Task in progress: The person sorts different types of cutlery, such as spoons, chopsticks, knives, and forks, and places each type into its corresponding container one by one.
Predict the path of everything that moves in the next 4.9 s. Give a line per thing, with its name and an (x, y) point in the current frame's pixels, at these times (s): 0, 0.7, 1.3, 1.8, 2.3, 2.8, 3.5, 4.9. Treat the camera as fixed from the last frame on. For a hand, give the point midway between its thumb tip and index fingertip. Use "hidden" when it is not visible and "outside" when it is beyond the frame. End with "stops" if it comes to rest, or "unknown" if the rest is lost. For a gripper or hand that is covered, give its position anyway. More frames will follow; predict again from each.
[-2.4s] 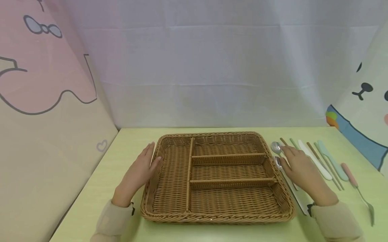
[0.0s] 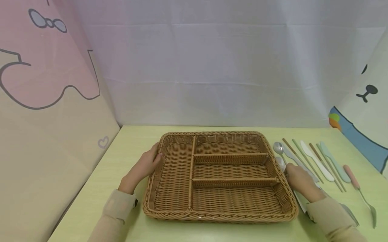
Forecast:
steel spoon with squarish bowl: (293, 186) (294, 189) (296, 184) (295, 172) (287, 172) (268, 170) (248, 183) (237, 197)
right hand: (282, 175) (286, 174) (285, 171) (285, 161) (273, 158) (259, 162) (238, 178) (225, 194)

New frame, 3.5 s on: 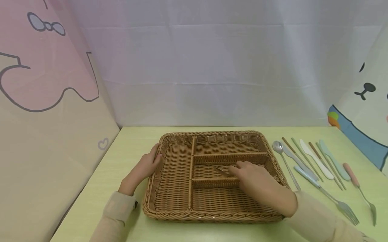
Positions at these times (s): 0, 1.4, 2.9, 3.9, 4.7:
steel spoon with squarish bowl: (247, 183) (237, 197) (235, 203) stops
right hand: (237, 178) (225, 194) (229, 194) (249, 165) (278, 152)

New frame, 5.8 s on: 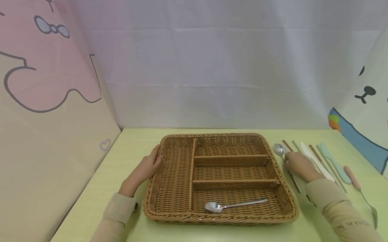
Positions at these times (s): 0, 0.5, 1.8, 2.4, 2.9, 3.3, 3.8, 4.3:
steel spoon with round bowl: (288, 168) (288, 168) (291, 165) (287, 157) (275, 156) (262, 160) (249, 173) (241, 187)
right hand: (286, 164) (286, 164) (285, 160) (281, 153) (268, 154) (257, 160) (243, 171) (234, 182)

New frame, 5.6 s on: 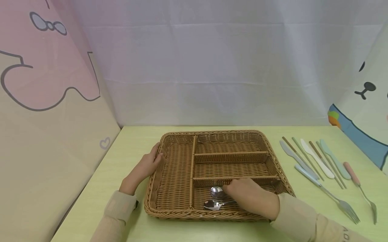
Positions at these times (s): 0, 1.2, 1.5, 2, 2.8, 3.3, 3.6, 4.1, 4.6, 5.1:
fork with light blue handle: (326, 192) (326, 192) (326, 192) (326, 192) (326, 192) (326, 192) (326, 191) (326, 190) (320, 177) (301, 165)
right hand: (232, 196) (239, 201) (241, 192) (256, 172) (294, 167) (310, 175) (312, 177) (311, 180) (302, 170) (285, 160)

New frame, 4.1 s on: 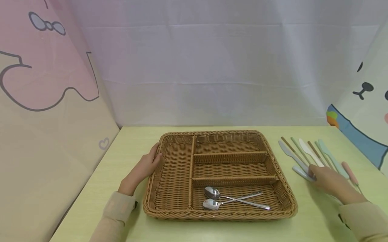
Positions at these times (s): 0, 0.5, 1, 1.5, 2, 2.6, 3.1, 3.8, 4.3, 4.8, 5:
fork with light blue handle: (324, 190) (318, 177) (300, 165) (280, 161) (264, 160) (247, 161) (239, 166) (237, 170) stops
right hand: (310, 179) (301, 170) (284, 160) (263, 158) (245, 158) (232, 164) (225, 170) (225, 172) (225, 172) (225, 169) (229, 165)

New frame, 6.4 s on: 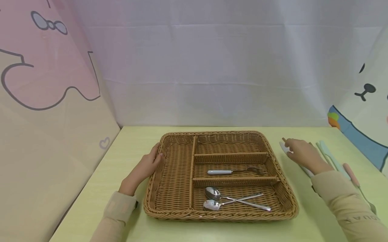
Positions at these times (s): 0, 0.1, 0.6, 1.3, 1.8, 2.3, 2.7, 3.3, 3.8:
gray plastic knife: (299, 161) (299, 161) (299, 161) (299, 161) (297, 157) (291, 148) (276, 143) (249, 141) (237, 145)
right hand: (285, 150) (287, 152) (294, 157) (297, 163) (296, 160) (288, 150) (274, 145) (249, 139) (236, 144)

